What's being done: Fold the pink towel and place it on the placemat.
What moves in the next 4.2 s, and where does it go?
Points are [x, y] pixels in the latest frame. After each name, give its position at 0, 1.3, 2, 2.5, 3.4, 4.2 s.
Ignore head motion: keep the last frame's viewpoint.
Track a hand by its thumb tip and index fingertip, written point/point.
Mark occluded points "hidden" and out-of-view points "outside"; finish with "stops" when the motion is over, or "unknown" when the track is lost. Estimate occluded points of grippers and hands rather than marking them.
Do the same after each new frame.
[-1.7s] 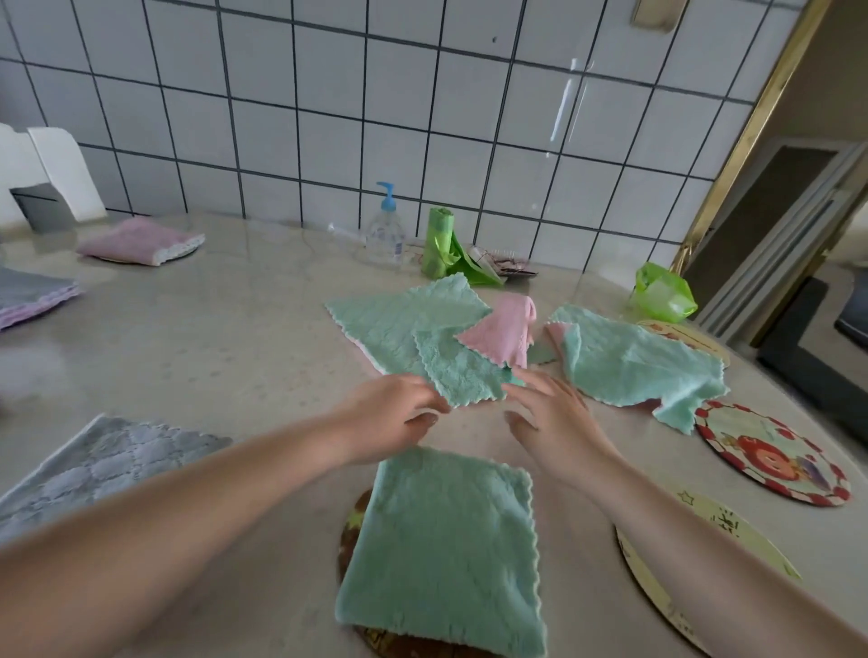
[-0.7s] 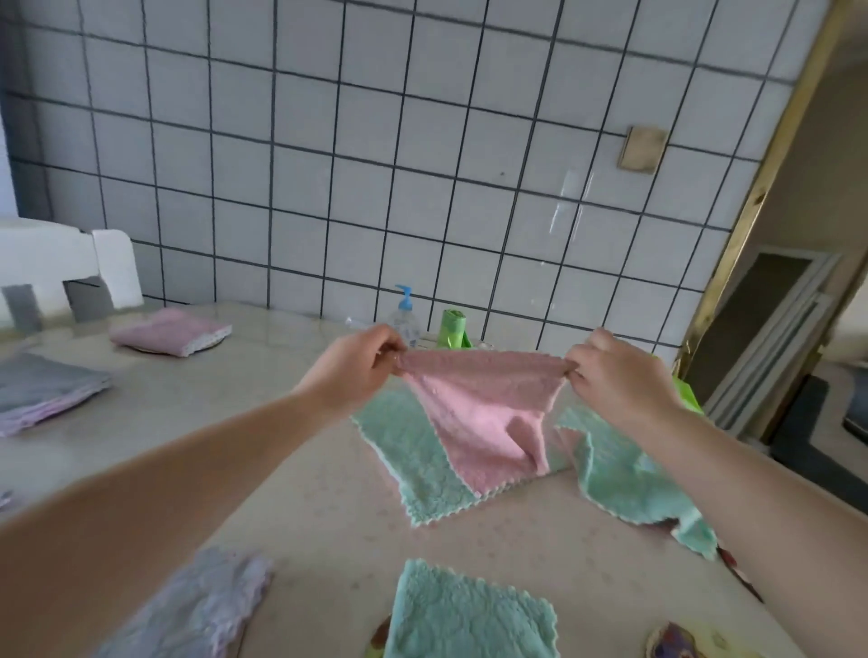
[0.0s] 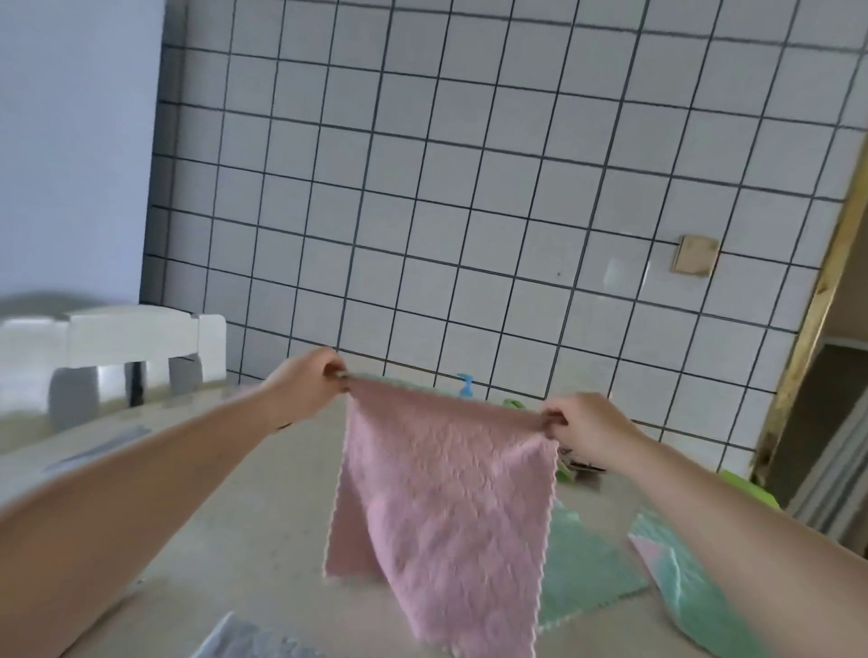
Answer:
pink and green towel: [450, 505] [401, 590] [403, 571] [404, 576] [399, 569] [395, 566]
left hand: [346, 380]/[343, 381] [289, 537]/[285, 546] [312, 526]/[308, 512] [305, 519]/[309, 501] [369, 595]/[379, 550] [395, 595]/[396, 605]
right hand: [553, 428]/[541, 435] [496, 551]/[497, 559] [485, 527]/[488, 520] [491, 538]/[491, 539] [433, 586]/[438, 544] [406, 532]/[409, 533]

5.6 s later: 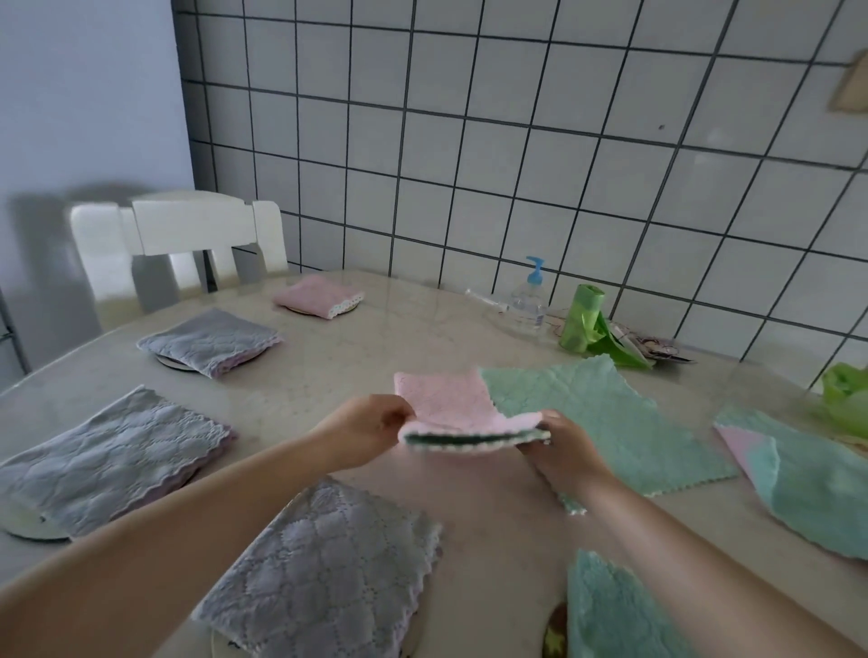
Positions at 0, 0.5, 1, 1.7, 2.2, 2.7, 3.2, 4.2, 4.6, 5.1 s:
pink and green towel: [458, 414] [481, 454] [465, 449] [468, 439] [465, 442] [460, 448] [461, 446] outside outside outside
left hand: [399, 426]/[415, 433] [409, 485]/[456, 472] [425, 462]/[426, 418] [419, 462]/[425, 418] [424, 444]/[415, 423] [455, 452]/[443, 408] [422, 439]/[431, 415] outside outside outside
right hand: [518, 440]/[507, 440] [520, 447]/[515, 452] [504, 433]/[509, 420] [498, 389]/[503, 389] [505, 416]/[492, 409] [475, 442]/[480, 412] [501, 448]/[498, 424] outside outside outside

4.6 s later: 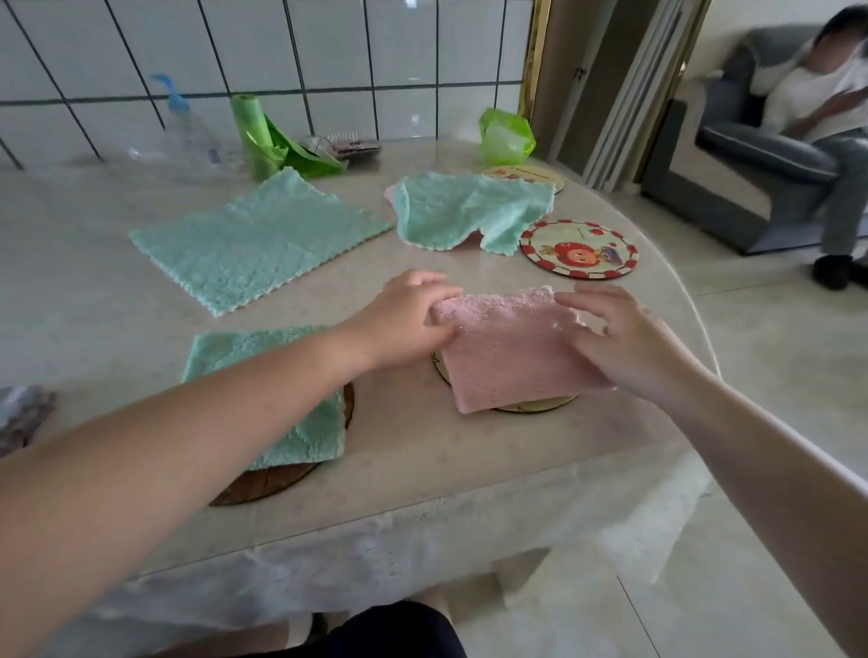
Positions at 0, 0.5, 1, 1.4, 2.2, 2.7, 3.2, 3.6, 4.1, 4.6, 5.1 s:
pink and green towel: [513, 349] [507, 366] [507, 366] [507, 366] hidden hidden hidden hidden hidden hidden hidden
pink and green towel: [258, 239] [258, 239] [258, 239] [248, 229] [129, 175] [129, 209] [52, 83] [180, 302] [209, 296] [222, 296] [190, 286]
left hand: [461, 320]/[463, 280] [492, 372]/[493, 318] [251, 289]/[267, 274] [235, 288]/[256, 272] outside outside outside [22, 309]/[29, 297] [60, 274]/[82, 261] [85, 269]/[96, 258] [151, 290]/[156, 267]
right hand: [560, 319]/[551, 286] [526, 349]/[520, 313] [358, 282]/[351, 268] [356, 249]/[345, 243] [246, 9]/[257, 22] [233, 26]/[243, 53] [234, 68]/[211, 65] [309, 246]/[305, 255] [299, 233]/[306, 242] [299, 230]/[304, 227] [193, 291]/[219, 262]

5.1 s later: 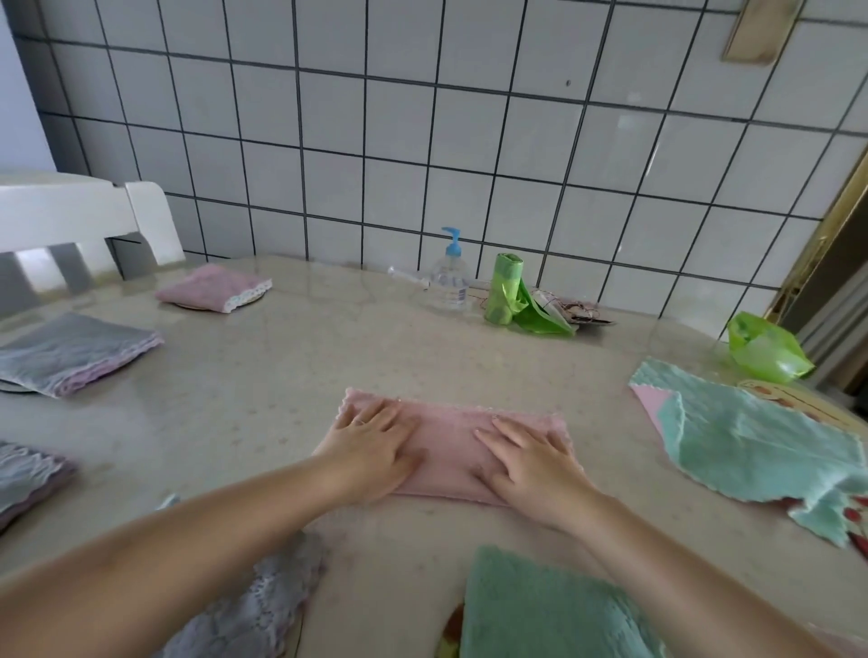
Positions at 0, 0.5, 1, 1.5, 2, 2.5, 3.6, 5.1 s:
pink and green towel: [452, 448] [463, 450] [446, 450] [417, 443] [412, 443] [420, 455] [418, 435] [425, 438]
left hand: [428, 449]/[418, 408] [447, 484]/[458, 477] [399, 443]/[417, 443] [340, 437]/[359, 438] [346, 448]/[353, 458] [353, 426]/[355, 438] [365, 428]/[379, 406] [409, 433]/[397, 384]
right hand: [468, 467]/[474, 422] [493, 422]/[480, 412] [469, 404]/[454, 407] [480, 451]/[460, 431] [476, 458]/[458, 454] [490, 456]/[463, 453] [467, 429]/[457, 415] [438, 437]/[456, 401]

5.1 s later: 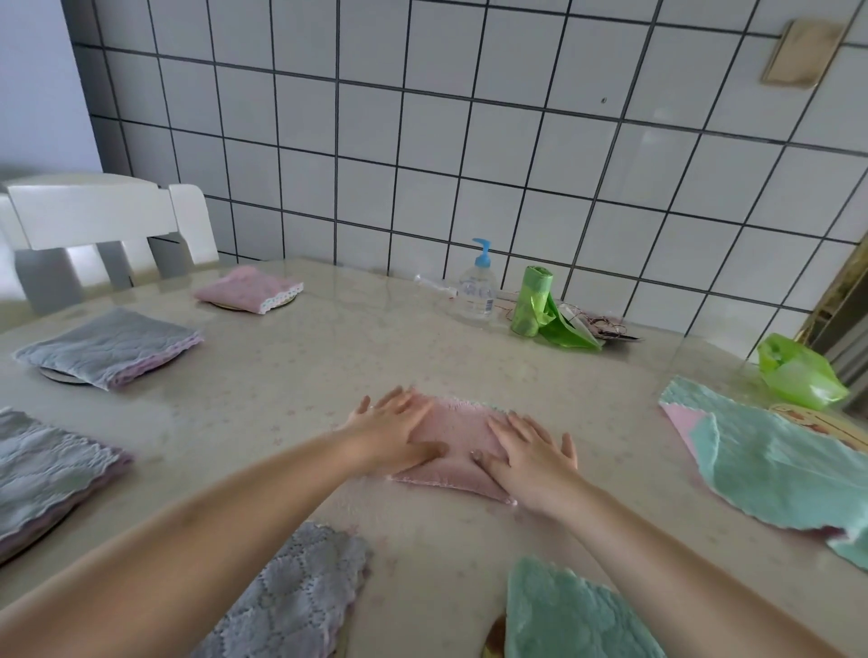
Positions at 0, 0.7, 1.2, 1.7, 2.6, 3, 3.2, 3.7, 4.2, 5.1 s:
pink and green towel: [458, 446] [461, 425] [598, 510] outside outside outside stops
pink and green towel: [770, 464] [770, 464] [770, 464] [770, 464] [770, 464] [770, 464] [773, 458] [724, 438] [705, 364] [609, 373]
left hand: [444, 441]/[430, 391] [410, 426]/[436, 391] [526, 491]/[558, 451] outside outside [729, 462]/[723, 446] [709, 486]/[693, 463] [642, 415]/[634, 400] [600, 300]/[595, 285] [529, 355]/[525, 366]
right hand: [473, 446]/[489, 411] [501, 444]/[497, 409] [672, 542]/[654, 490] outside outside outside/[867, 546] outside/[835, 534] [842, 508]/[815, 505] [816, 301]/[794, 302] [765, 423]/[742, 414]

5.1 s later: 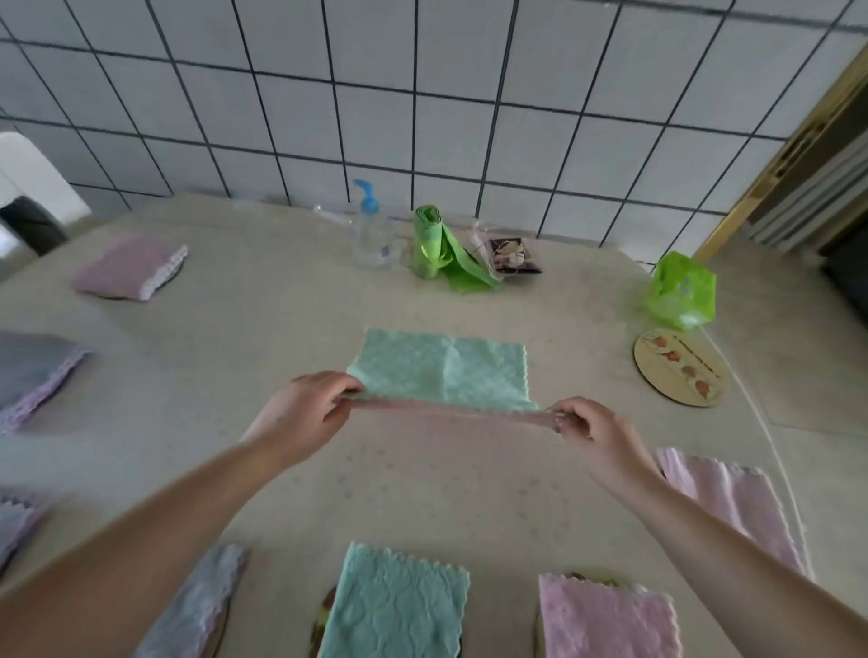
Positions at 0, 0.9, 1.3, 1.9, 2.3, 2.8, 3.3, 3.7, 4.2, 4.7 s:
pink and green towel: [448, 377] [444, 436] [445, 435] [444, 426] [444, 426] [438, 425] [441, 440] [431, 440] [432, 440] [429, 463]
left hand: [348, 401]/[360, 393] [351, 391]/[360, 400] [357, 381]/[356, 395] [355, 389]/[347, 385] [412, 453]/[424, 431] [438, 474]/[446, 470] [407, 471]/[418, 467] [371, 428]/[388, 428] [376, 464]/[389, 458] [381, 483]/[386, 480]
right hand: [562, 423]/[547, 415] [533, 407]/[527, 415] [529, 395]/[527, 403] [541, 394]/[535, 384] [482, 466]/[467, 434] [459, 403]/[445, 395] [467, 389]/[451, 395] [481, 431]/[474, 432] [474, 464]/[470, 468] [482, 490]/[476, 487]

